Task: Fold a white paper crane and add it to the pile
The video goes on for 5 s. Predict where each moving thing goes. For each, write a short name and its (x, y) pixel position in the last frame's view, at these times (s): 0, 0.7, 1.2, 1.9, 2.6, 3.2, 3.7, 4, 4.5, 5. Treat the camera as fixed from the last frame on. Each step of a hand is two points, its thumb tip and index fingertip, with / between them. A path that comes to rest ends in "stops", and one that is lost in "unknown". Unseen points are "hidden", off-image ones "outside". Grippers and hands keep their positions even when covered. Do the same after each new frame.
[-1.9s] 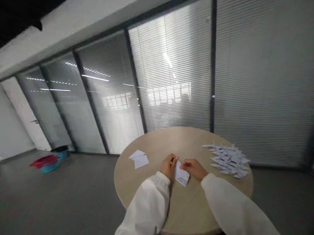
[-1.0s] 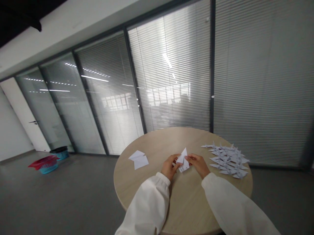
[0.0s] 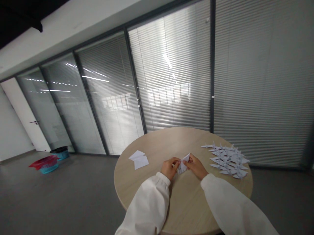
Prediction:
white folded origami paper with printed text: (183, 164) (181, 160) (180, 160) (183, 165) (180, 164) (178, 166) (177, 165) (177, 166) (178, 168) (180, 170)
left hand: (180, 162)/(182, 162) (177, 158)/(176, 163) (173, 154)/(174, 161) (177, 158)/(178, 163) (175, 157)/(177, 161) (173, 156)/(175, 160) (173, 156)/(176, 158) (174, 156)/(175, 158) (178, 160)/(177, 161) (180, 160)/(179, 162)
right hand: (183, 161)/(185, 161) (185, 160)/(183, 159) (185, 160)/(183, 161) (187, 156)/(186, 155) (186, 158)/(184, 155) (184, 165)/(178, 162) (184, 166)/(178, 165) (184, 166)/(178, 165) (182, 163)/(182, 160) (181, 166)/(182, 169)

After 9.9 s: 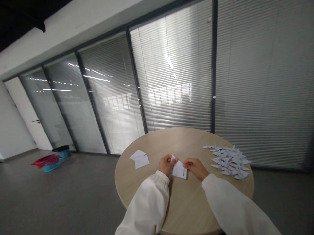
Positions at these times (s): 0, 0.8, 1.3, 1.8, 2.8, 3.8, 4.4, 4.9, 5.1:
white folded origami paper with printed text: (179, 169) (178, 168) (178, 168) (178, 167) (178, 167) (177, 168) (184, 170) (185, 171) (185, 173)
left hand: (178, 159)/(175, 161) (179, 160)/(176, 160) (178, 160)/(176, 159) (177, 158)/(175, 157) (175, 157)/(173, 155) (172, 156)/(170, 154) (181, 163)/(180, 164) (182, 164)/(181, 167) (184, 166)/(182, 170)
right hand: (182, 165)/(183, 167) (182, 165)/(182, 166) (182, 165)/(183, 167) (182, 165)/(183, 167) (183, 164)/(183, 166) (183, 165)/(183, 167) (187, 160)/(185, 162) stops

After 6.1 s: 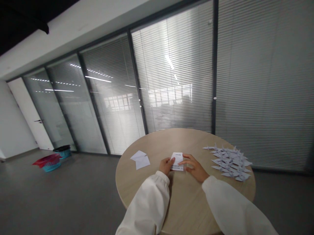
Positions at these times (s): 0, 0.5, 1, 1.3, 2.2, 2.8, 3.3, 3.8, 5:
white folded origami paper with printed text: (178, 161) (178, 161) (181, 164) (181, 164) (181, 165) (182, 165) (182, 166) (182, 166) (178, 159)
left hand: (175, 158)/(175, 162) (176, 158)/(176, 162) (182, 164)/(183, 164) (183, 165)/(184, 166) (183, 165)/(185, 169) (183, 166)/(185, 171) (185, 168)/(186, 172) (185, 168)/(186, 173) (182, 162)/(182, 164)
right hand: (184, 166)/(180, 165) (182, 166)/(181, 166) (184, 163)/(185, 164) (185, 162)/(186, 163) (184, 163)/(185, 162) (185, 164)/(187, 162) (185, 163)/(187, 162) (185, 163)/(186, 162) (182, 166)/(181, 170)

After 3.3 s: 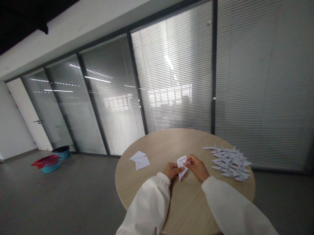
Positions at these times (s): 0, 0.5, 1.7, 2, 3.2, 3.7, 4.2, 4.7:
white folded origami paper with printed text: (182, 166) (182, 166) (178, 159) (177, 159) (175, 158) (174, 157) stops
left hand: (185, 169)/(186, 173) (185, 168)/(186, 173) (182, 162)/(182, 165) (181, 161)/(180, 164) (179, 160)/(178, 162) (180, 160)/(179, 162) (180, 161)/(179, 162) (178, 159)/(176, 160)
right hand: (185, 164)/(187, 162) (185, 164)/(186, 162) (182, 166)/(181, 170) stops

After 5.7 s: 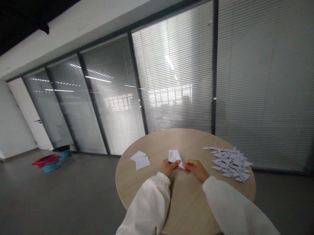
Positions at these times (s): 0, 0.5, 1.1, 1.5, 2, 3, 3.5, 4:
right hand: (183, 165)/(183, 168) (183, 166)/(183, 169) (181, 169)/(182, 173) (181, 169)/(182, 173) (180, 170)/(181, 174) (181, 169)/(183, 174) stops

